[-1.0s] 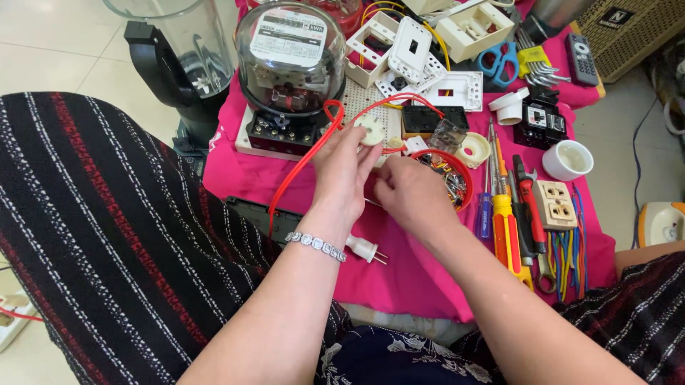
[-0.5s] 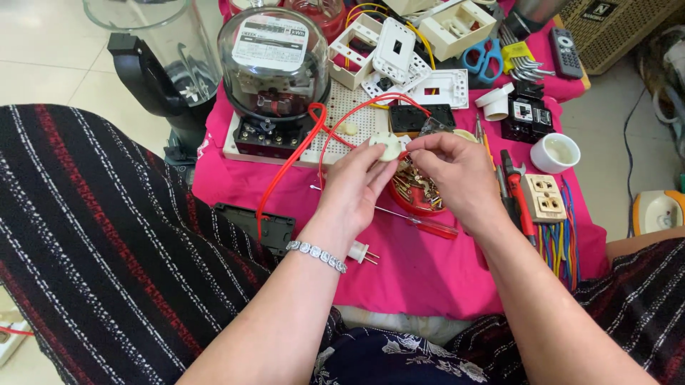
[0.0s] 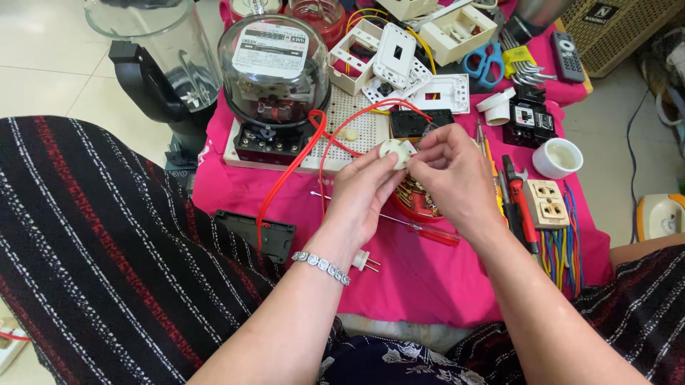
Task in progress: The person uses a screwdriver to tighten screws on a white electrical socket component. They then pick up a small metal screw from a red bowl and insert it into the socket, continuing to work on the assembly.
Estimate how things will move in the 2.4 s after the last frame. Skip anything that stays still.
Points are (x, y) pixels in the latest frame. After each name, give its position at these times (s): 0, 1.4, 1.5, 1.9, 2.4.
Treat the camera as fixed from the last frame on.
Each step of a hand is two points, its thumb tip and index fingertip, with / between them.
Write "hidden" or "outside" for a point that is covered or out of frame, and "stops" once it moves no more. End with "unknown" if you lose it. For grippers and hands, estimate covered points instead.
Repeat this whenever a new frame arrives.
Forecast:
round white socket component: (397, 153) (371, 151) (374, 152) (382, 155) (389, 161)
small round cream cap: hidden hidden (404, 138) (427, 150) (425, 144)
left hand: (397, 154)/(387, 143) (375, 154)/(363, 145) (378, 155)/(366, 146) (386, 157)/(373, 148) (392, 163)/(379, 153)
right hand: (413, 168)/(422, 150) (396, 138)/(391, 125) (411, 136)/(406, 123) (417, 160)/(427, 138) (418, 154)/(423, 134)

